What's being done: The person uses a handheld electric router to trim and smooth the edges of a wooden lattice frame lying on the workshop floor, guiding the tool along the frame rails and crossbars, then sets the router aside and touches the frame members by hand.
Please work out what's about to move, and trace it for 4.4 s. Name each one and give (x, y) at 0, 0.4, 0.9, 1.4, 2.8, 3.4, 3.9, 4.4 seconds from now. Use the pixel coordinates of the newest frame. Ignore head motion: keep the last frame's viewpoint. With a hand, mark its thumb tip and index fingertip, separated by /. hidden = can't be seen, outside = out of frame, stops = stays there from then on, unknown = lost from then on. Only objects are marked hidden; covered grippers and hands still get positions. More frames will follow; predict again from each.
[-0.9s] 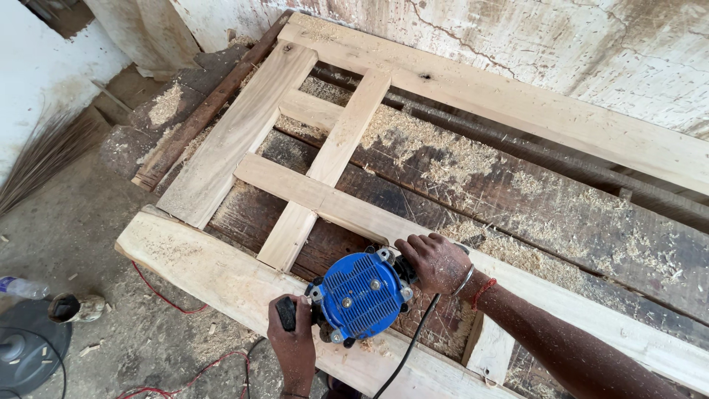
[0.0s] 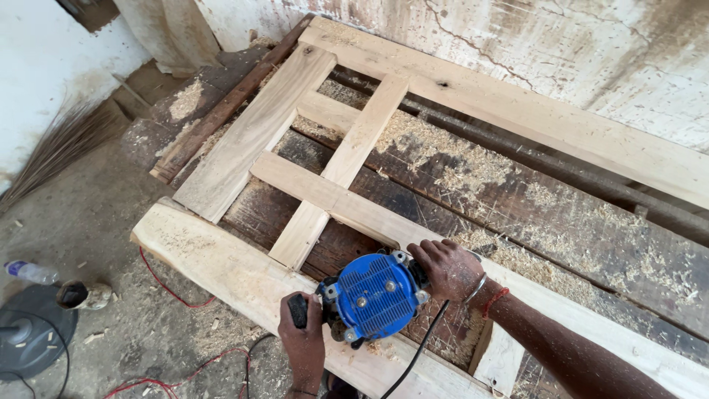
blue and black electric router: (372, 298) (383, 298) (409, 303) (408, 306) (387, 292) (391, 284) (343, 227) (204, 184)
left hand: (313, 296)/(312, 301) (329, 298)/(325, 300) (361, 323)/(345, 303) (365, 321)/(352, 303) (335, 301)/(326, 291) (337, 285)/(332, 282) (283, 202)/(276, 198) (177, 151)/(178, 152)
right hand: (412, 290)/(409, 246) (427, 292)/(419, 249) (456, 286)/(450, 251) (443, 295)/(440, 252) (427, 283)/(422, 244) (438, 291)/(429, 241) (405, 255)/(403, 232) (264, 233)/(277, 225)

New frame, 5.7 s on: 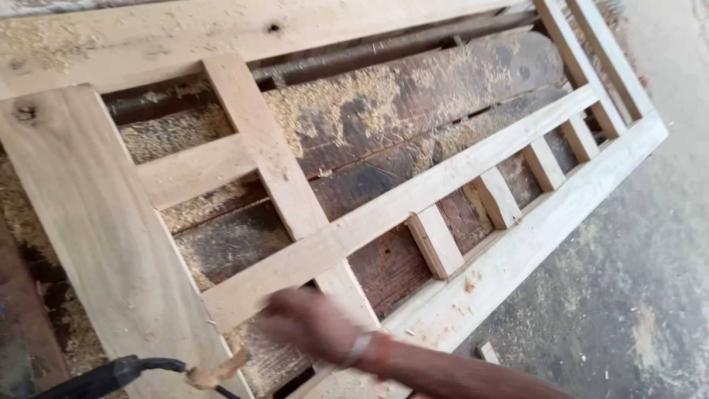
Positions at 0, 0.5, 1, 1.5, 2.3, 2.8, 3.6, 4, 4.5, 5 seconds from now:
right hand: (273, 328)/(271, 305) (407, 261)/(421, 229) (401, 256)/(408, 227) (420, 250)/(424, 225) (476, 239)/(473, 224) (473, 237)/(469, 224) (431, 238)/(425, 226) (477, 280)/(472, 266) (548, 319)/(543, 310) (541, 286)/(534, 281)

